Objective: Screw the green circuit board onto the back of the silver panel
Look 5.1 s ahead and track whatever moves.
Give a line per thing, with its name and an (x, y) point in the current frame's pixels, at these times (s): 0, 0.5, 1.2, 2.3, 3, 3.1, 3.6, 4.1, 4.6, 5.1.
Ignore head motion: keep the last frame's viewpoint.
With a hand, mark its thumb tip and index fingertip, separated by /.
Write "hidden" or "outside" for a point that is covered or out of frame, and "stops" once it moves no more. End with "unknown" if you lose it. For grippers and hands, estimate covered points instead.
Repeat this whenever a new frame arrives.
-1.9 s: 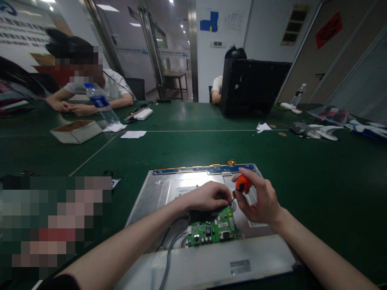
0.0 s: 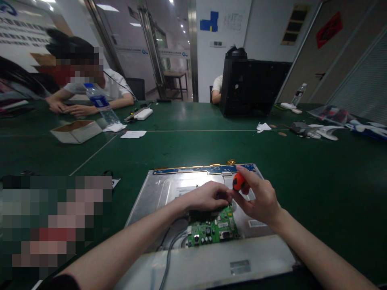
right hand: (233, 189)/(236, 169) (235, 191)/(242, 173) (235, 188)/(237, 171) (236, 187)/(239, 171) (235, 188)/(238, 174) (236, 188)/(237, 173) (239, 188)/(243, 168) (234, 189)/(236, 173) (238, 187)/(240, 173) (235, 188)/(241, 176)

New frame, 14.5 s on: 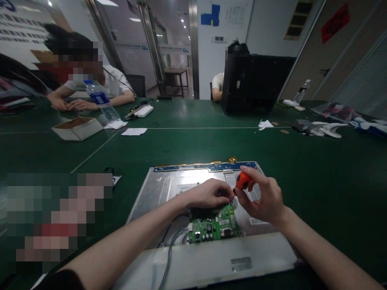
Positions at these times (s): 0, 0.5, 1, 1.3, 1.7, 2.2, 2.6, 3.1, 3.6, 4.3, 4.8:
right hand: (240, 187)/(240, 170) (239, 187)/(240, 170) (239, 188)/(240, 171) (239, 188)/(240, 172) (238, 189)/(240, 171) (238, 189)/(239, 172) (236, 190)/(241, 173) (239, 186)/(244, 166) (239, 185)/(246, 161) stops

